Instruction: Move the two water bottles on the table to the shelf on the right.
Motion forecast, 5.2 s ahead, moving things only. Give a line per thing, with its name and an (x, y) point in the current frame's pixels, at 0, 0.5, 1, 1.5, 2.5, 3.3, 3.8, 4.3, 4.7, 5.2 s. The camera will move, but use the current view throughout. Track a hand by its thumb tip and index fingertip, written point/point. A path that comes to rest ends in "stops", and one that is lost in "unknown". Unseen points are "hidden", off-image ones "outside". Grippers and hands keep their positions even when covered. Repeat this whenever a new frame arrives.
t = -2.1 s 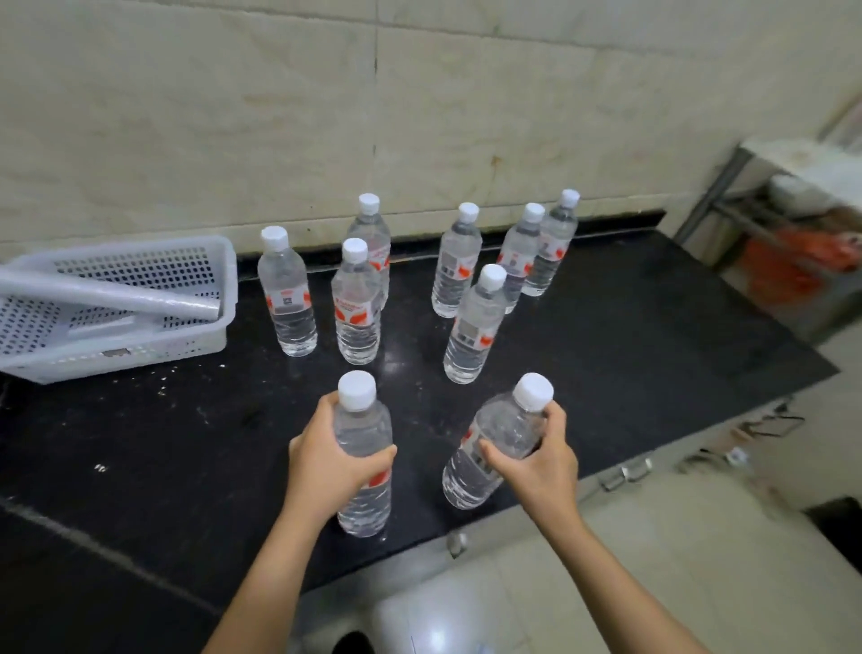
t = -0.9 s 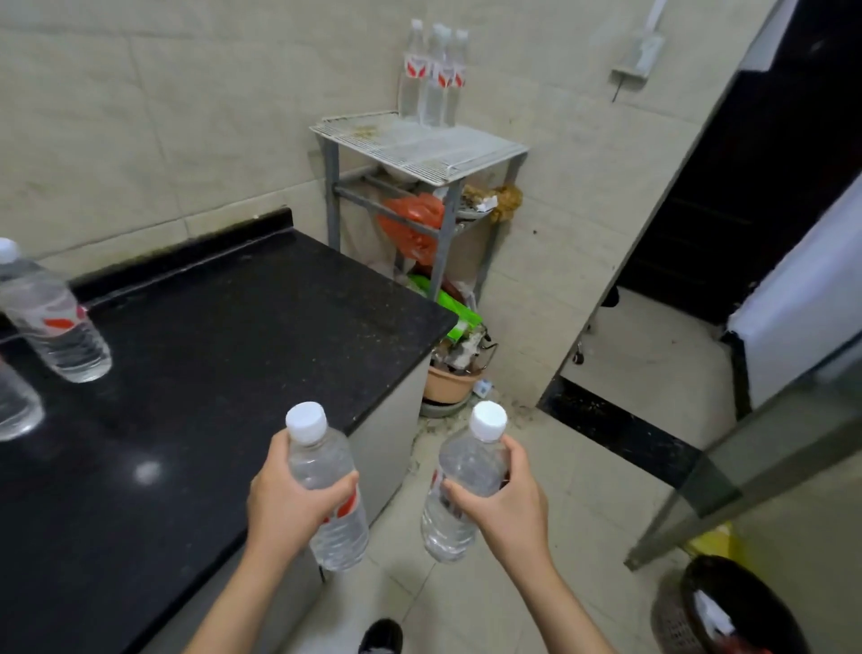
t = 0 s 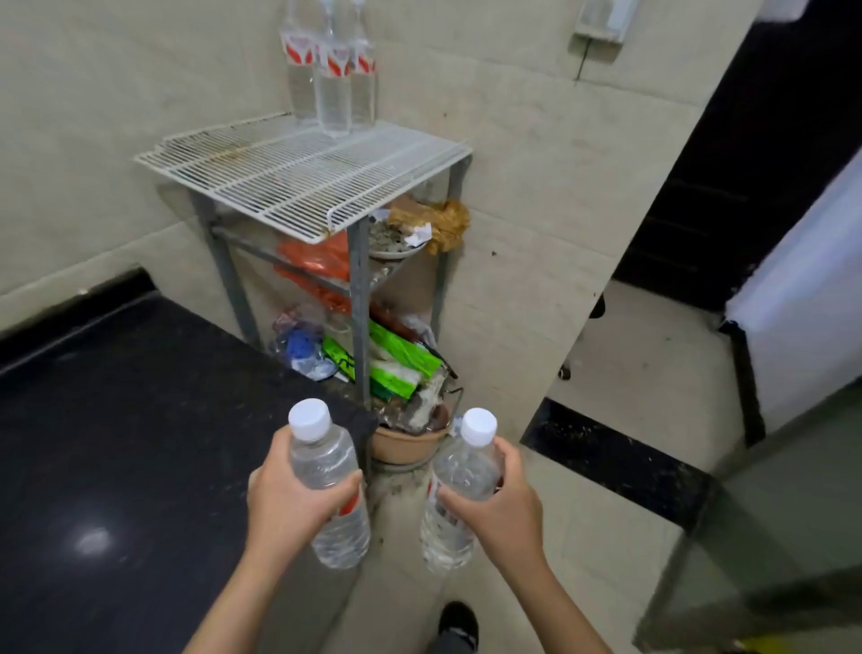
clear water bottle with white cap: (329, 485) (434, 264) (384, 95) (364, 60) (364, 82) (369, 78) (369, 78) hidden hidden hidden
clear water bottle with white cap: (459, 491) (505, 286) (479, 129) (446, 73) (395, 78) (395, 73) (395, 73) hidden hidden hidden
left hand: (359, 479)/(322, 428) (469, 249)/(435, 216) (418, 89)/(380, 43) (391, 33)/(357, 4) (395, 55)/(352, 29) (384, 118)/(342, 103) (288, 177)/(240, 182) (257, 533)/(203, 617) outside outside
right hand: (432, 492)/(477, 435) (492, 273)/(522, 241) (467, 126)/(497, 85) (436, 63)/(462, 35) (393, 56)/(403, 36) (404, 82)/(400, 61) (337, 142)/(306, 96) (285, 362)/(195, 324) (366, 634)/outside outside

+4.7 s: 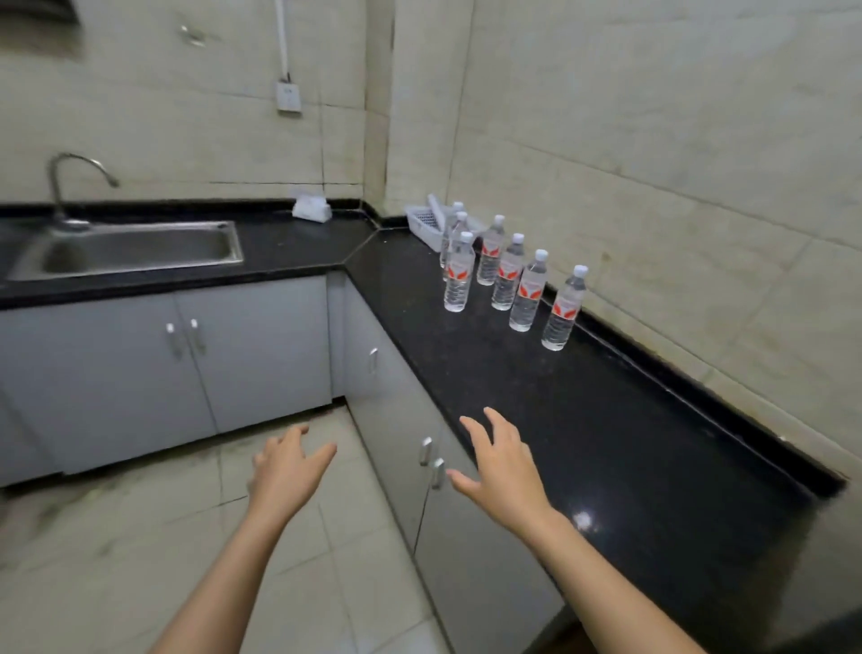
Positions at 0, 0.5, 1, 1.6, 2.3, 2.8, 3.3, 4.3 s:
clear water bottle with white cap: (451, 224) (451, 224) (451, 224) (451, 224) (451, 224) (451, 224) (451, 224) (429, 227)
left hand: (330, 442)/(303, 428) (305, 395)/(278, 385) (360, 328)/(342, 325) (275, 286)/(265, 288) (311, 246)/(306, 246) (386, 243)/(383, 243) (443, 228)/(445, 219) (428, 231)/(444, 218)
right hand: (447, 464)/(463, 409) (431, 392)/(446, 356) (433, 329)/(445, 311) (337, 287)/(350, 274) (404, 258)/(424, 257) (437, 242)/(461, 241) (453, 230)/(472, 236) (436, 234)/(453, 230)

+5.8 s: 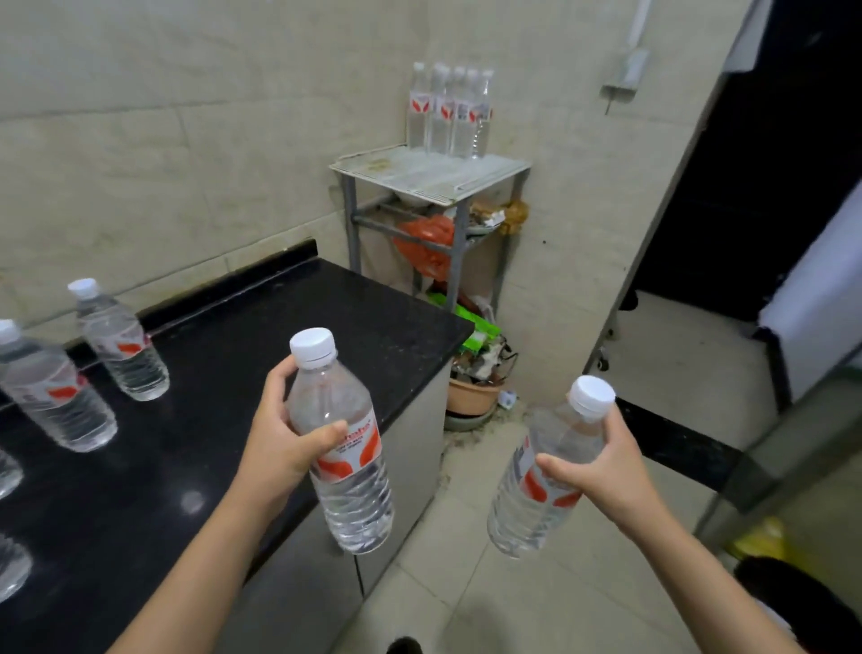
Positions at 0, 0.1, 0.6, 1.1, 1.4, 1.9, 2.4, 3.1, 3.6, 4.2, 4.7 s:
clear water bottle with white cap: (339, 442) (351, 406) (438, 302) (561, 260) (595, 242) (561, 193) (540, 117) (507, 108) (509, 110) (511, 106) hidden
clear water bottle with white cap: (548, 468) (555, 451) (573, 331) (668, 295) (677, 265) (616, 205) (567, 138) (518, 108) (515, 111) (524, 106) hidden
left hand: (359, 446)/(318, 354) (363, 405)/(328, 324) (446, 297)/(425, 261) (570, 254)/(553, 236) (601, 235)/(575, 224) (558, 189)/(537, 179) (537, 118)/(519, 104) (501, 107)/(491, 91) (503, 109)/(480, 95) (471, 138)/(462, 131) (455, 241)/(445, 236)
right hand: (535, 464)/(560, 394) (541, 439)/(569, 375) (561, 321)/(584, 286) (667, 280)/(688, 258) (669, 252)/(681, 230) (625, 182)/(610, 184) (557, 134)/(569, 113) (506, 101)/(505, 84) (506, 107)/(502, 87) (500, 130)/(498, 116) (475, 178)/(464, 161)

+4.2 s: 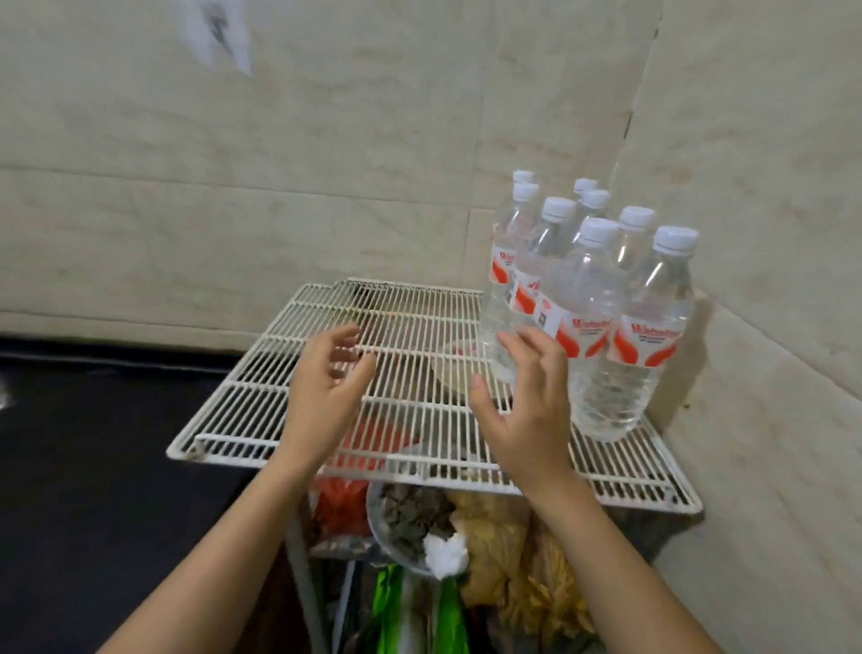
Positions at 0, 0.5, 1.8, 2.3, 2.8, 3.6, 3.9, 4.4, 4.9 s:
left hand: (374, 347)/(364, 321) outside unknown
right hand: (480, 368)/(501, 328) (16, 463)/(39, 402) outside outside outside outside outside outside outside

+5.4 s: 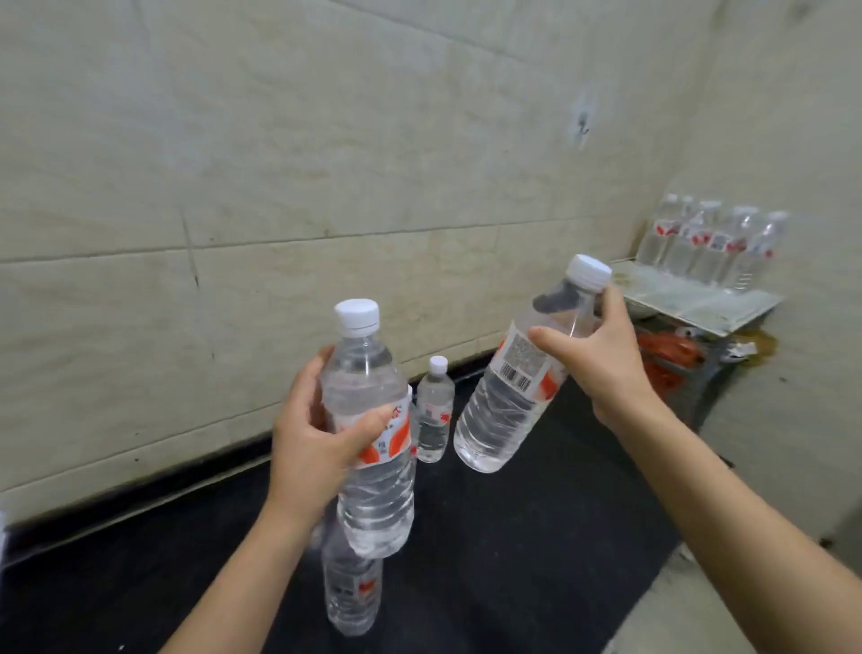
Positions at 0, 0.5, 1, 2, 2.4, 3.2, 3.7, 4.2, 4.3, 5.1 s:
clear water bottle with white cap: (369, 432) (756, 479) (824, 460) outside (822, 264) (636, 229) (628, 236) stops
clear water bottle with white cap: (528, 367) outside outside outside outside (667, 224) (651, 232) stops
left hand: (395, 422)/(360, 349) (802, 470)/(772, 402) outside/(829, 395) outside outside/(813, 237) (652, 221)/(633, 202) (646, 228)/(625, 210) (652, 244)/(627, 231) (657, 260)/(632, 248) (846, 460)/(831, 469)
right hand: (526, 331)/(558, 283) outside outside outside outside (665, 210)/(668, 194) (648, 216)/(650, 205) (697, 214)/(686, 202) (702, 227)/(692, 210) (802, 354)/(757, 325)

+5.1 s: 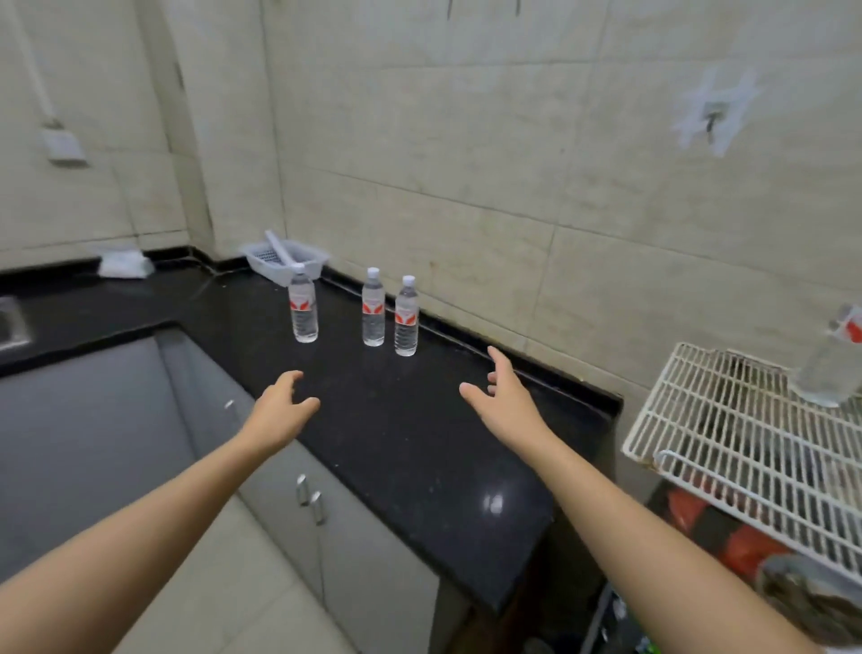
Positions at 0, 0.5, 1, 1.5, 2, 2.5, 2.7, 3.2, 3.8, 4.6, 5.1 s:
clear water bottle with white cap: (303, 303) (303, 303) (303, 303) (303, 303) (303, 303) (305, 303) (301, 301) (302, 302) (275, 310) (239, 388) (403, 412)
clear water bottle with white cap: (373, 307) (373, 307) (373, 307) (373, 307) (373, 307) (373, 307) (375, 309) (361, 312) (286, 352) (156, 511) (351, 569)
left hand: (315, 400)/(298, 374) outside (73, 391)/(66, 376) (219, 359)/(212, 351) (274, 319)/(264, 307) (308, 301)/(311, 283) (306, 299)/(306, 283) (305, 299)/(307, 284) (272, 310)/(284, 293) (224, 385)/(262, 361) (410, 411)/(430, 381)
right hand: (459, 382)/(487, 342) (190, 429)/(234, 375) (249, 393)/(280, 358) (313, 352)/(335, 332) (342, 309)/(367, 300) (356, 294)/(388, 287) (359, 296)/(385, 289) (343, 302)/(364, 293) (274, 331)/(297, 328) (158, 457)/(164, 465) (340, 508)/(386, 524)

